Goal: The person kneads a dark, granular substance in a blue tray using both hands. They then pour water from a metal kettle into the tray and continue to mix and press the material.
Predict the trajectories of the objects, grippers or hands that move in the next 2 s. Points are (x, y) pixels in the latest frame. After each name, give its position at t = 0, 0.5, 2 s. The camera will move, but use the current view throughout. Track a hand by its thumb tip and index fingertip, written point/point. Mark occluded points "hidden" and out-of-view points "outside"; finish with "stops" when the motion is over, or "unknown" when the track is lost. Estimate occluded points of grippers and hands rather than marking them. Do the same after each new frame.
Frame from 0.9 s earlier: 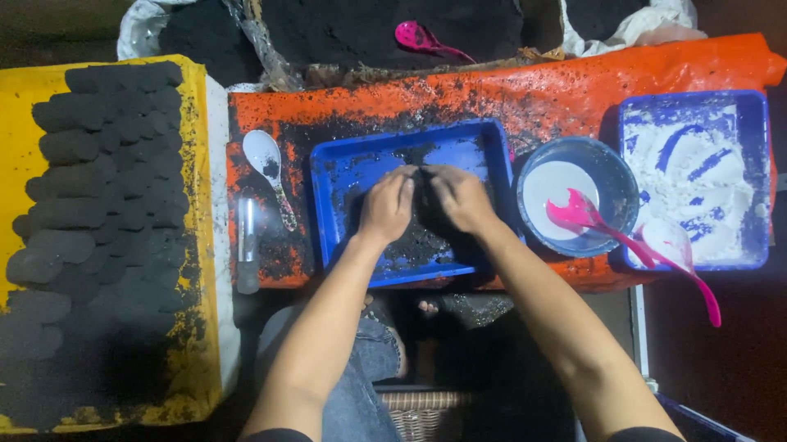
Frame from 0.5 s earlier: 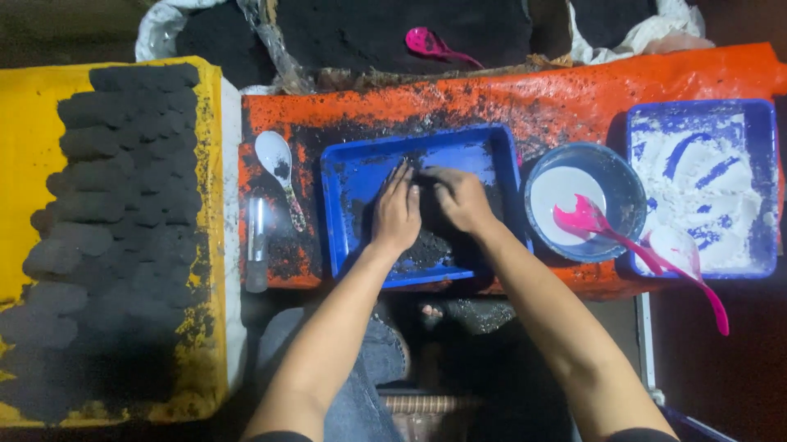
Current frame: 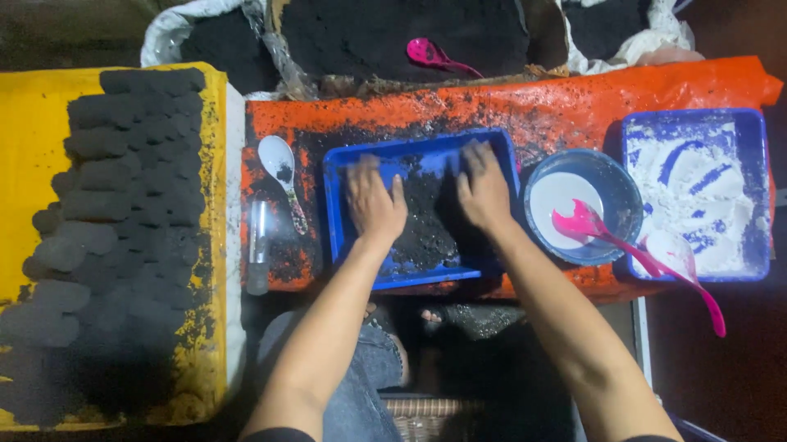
left hand: (397, 180)/(376, 164) (411, 181)/(386, 158) (408, 196)/(401, 179)
right hand: (457, 179)/(459, 155) (454, 177)/(478, 149) (460, 192)/(462, 172)

